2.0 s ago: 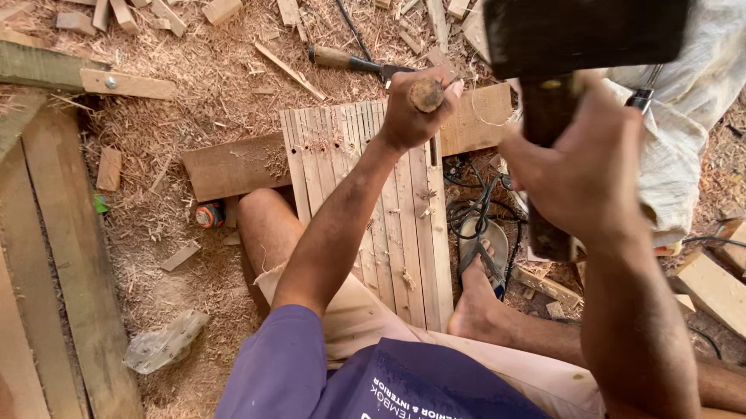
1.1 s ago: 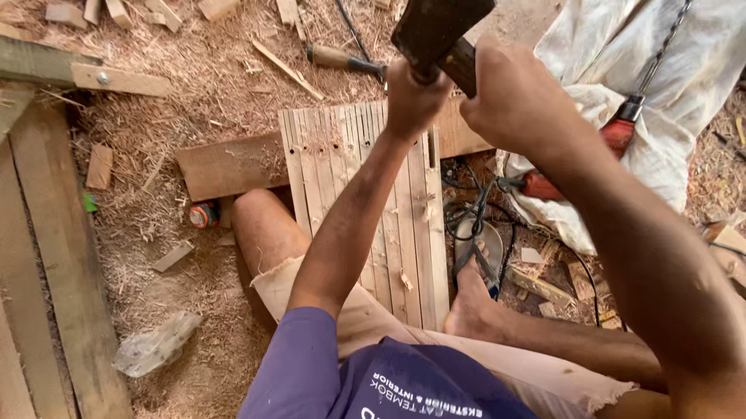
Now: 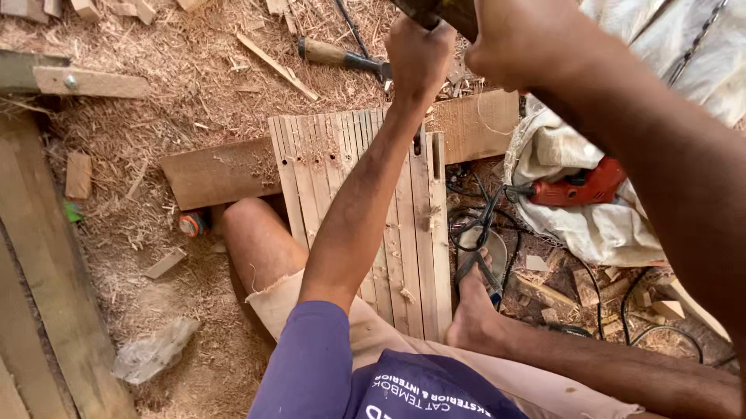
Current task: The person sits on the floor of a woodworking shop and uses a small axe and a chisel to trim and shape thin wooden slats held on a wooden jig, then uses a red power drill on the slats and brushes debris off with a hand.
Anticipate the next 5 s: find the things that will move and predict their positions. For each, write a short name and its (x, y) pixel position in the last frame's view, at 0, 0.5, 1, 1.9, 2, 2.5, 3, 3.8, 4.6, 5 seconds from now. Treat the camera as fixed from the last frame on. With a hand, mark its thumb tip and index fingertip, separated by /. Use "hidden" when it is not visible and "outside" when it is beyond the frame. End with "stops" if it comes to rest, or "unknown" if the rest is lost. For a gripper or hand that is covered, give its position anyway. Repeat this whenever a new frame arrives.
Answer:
small axe with dark wooden handle: (460, 16) (501, 153) (493, 156) (467, 159) (491, 144) (472, 136) (494, 175) (492, 170) (495, 166) (630, 177)
narrow chisel with round wooden handle: (423, 56) (423, 51) (390, 66) (425, 136) (429, 130) (412, 116) (423, 200) (405, 107) (415, 125) (436, 127)
left hand: (451, 17)/(448, 38) (434, 12)/(436, 32) (425, 30)/(426, 54) (462, 105)/(458, 110) (471, 121)/(455, 127) (449, 74)/(448, 82) (458, 190)/(440, 196) (445, 86)/(430, 111) (451, 108)/(432, 122) (479, 122)/(461, 128)
right hand: (477, 49)/(476, 22) (477, 156)/(482, 163) (471, 156)/(480, 164) (484, 166)/(501, 145) (508, 186)/(518, 146) (476, 173)/(489, 138) (475, 180)/(483, 188) (472, 179)/(482, 189) (476, 178)/(484, 180) (511, 171)/(526, 159)

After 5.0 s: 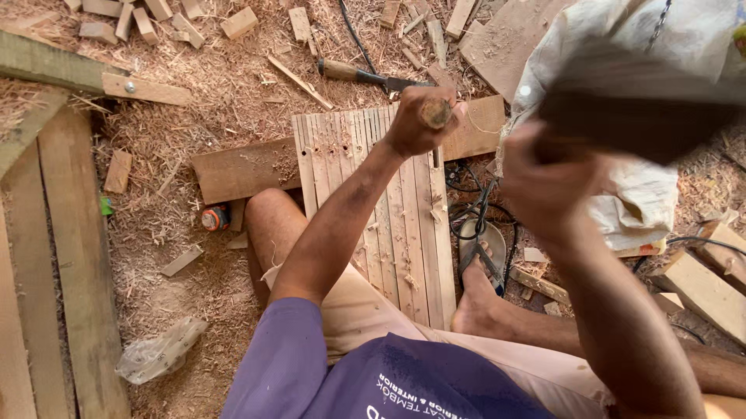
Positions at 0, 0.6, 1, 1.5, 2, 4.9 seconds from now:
small axe with dark wooden handle: (589, 128) (468, 131) (602, 65) (530, 65) (502, 94) (487, 148)
narrow chisel with round wooden handle: (432, 116) (425, 124) (421, 66) (414, 66) (425, 98) (431, 75)
left hand: (468, 109)/(454, 117) (458, 104)/(452, 113) (447, 27)/(444, 48) (438, 26)/(435, 44) (440, 15)/(438, 38) (439, 11)/(443, 36)
right hand: (494, 134)/(506, 123) (477, 142)/(488, 126) (531, 59)/(555, 25) (505, 62)/(515, 44) (499, 123)/(508, 93) (470, 151)/(482, 153)

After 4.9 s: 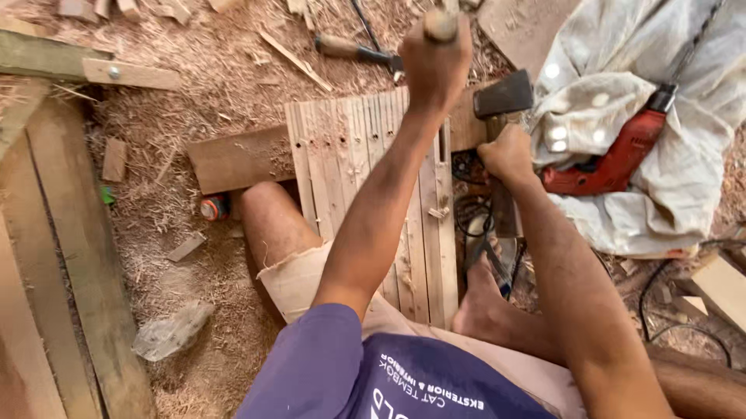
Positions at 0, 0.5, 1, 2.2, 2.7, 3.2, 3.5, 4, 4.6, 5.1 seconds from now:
small axe with dark wooden handle: (500, 134) (496, 130) (524, 65) (491, 145) (490, 146) (491, 145) (488, 147) (488, 141) (578, 79) (608, 118)
narrow chisel with round wooden handle: (437, 52) (421, 52) (419, 43) hidden (407, 59) (418, 40) (416, 41) (394, 85) (432, 97) (428, 106)
left hand: outside/(452, 5) outside/(447, 20) outside/(442, 5) unknown
right hand: (481, 138)/(495, 140) (484, 140)/(493, 137) (498, 78)/(507, 78) (467, 147)/(474, 161) (468, 150)/(473, 163) (467, 145)/(472, 160) (466, 146)/(471, 164) (466, 142)/(473, 157) (532, 106)/(558, 72) (542, 138)/(567, 76)

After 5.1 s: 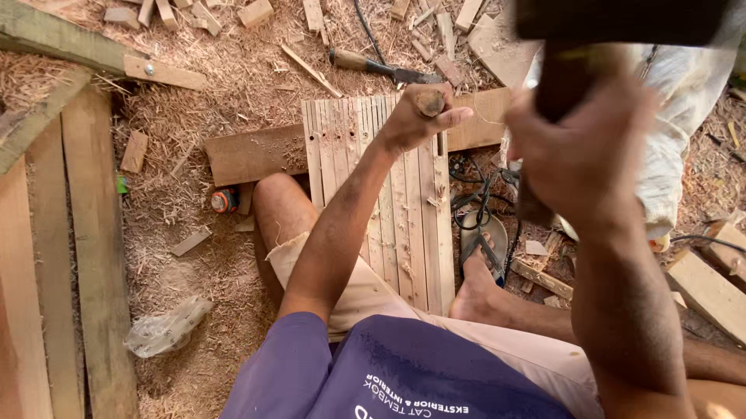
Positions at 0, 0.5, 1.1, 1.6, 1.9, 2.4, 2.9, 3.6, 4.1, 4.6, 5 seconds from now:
small axe with dark wooden handle: (571, 81) (501, 108) (571, 116) (512, 121) (541, 101) (505, 108) (518, 99) (483, 150) (484, 150) (527, 33) outside
narrow chisel with round wooden handle: (429, 107) (426, 57) (436, 124) (427, 134) (436, 148) (427, 64) (434, 175) (401, 21) (423, 46) (421, 38) (419, 31)
left hand: (467, 110)/(444, 120) (459, 5)/(451, 20) (469, 118)/(459, 123) (447, 102)/(441, 111) (460, 142)/(451, 152) (453, 36)/(448, 46) (463, 181)/(445, 188) outside/(421, 1) outside/(435, 18) unknown
right hand: (524, 100)/(540, 53) (490, 137)/(504, 111) (480, 112)/(496, 93) (490, 140)/(504, 113) (508, 125)/(526, 102) (493, 138)/(505, 109) (500, 120)/(510, 113) (474, 162)/(483, 172) (477, 165)/(487, 175) (499, 50)/(511, 47) outside

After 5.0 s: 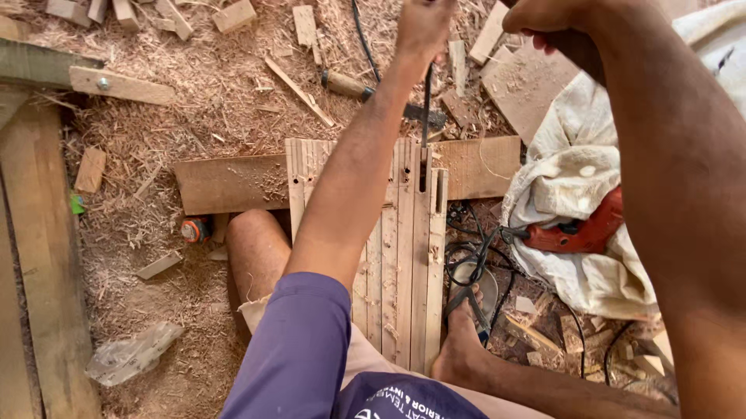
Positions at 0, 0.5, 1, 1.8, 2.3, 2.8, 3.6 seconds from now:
small axe with dark wooden handle: (565, 37) (590, 42) (537, 30) (577, 65) (579, 84) (541, 68) (480, 41)
narrow chisel with round wooden handle: (429, 64) (440, 75) (437, 74) (441, 80) (437, 89) (428, 88) (437, 108)
left hand: outside/(458, 17) (485, 8)/(474, 43) outside/(472, 31) (483, 10)/(468, 40) (476, 17)/(469, 49) (458, 20)/(451, 50) (468, 60)/(462, 79)
right hand: (523, 31)/(538, 22) (513, 39)/(530, 35) (497, 38)/(515, 41) (551, 71)/(563, 51) (535, 52)/(543, 59) unknown

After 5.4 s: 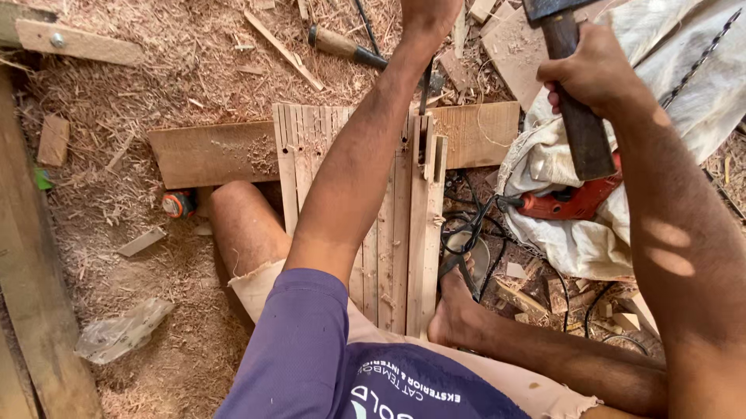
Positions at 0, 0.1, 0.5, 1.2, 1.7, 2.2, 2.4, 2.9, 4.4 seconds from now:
small axe with dark wooden handle: (567, 52) (566, 41) (572, 49) (607, 167) (515, 217) (460, 292) (473, 262) (453, 321) (459, 262)
narrow chisel with round wooden handle: hidden hidden (425, 46) (430, 204) (422, 193) (422, 192) (422, 185) stops
right hand: (538, 71)/(554, 56) (538, 64)/(556, 51) (535, 60)/(554, 46) (568, 182)/(591, 157) (498, 237)/(507, 213) (480, 285)/(472, 277) (466, 267)/(467, 259) (451, 275)/(457, 267) (462, 266)/(468, 267)

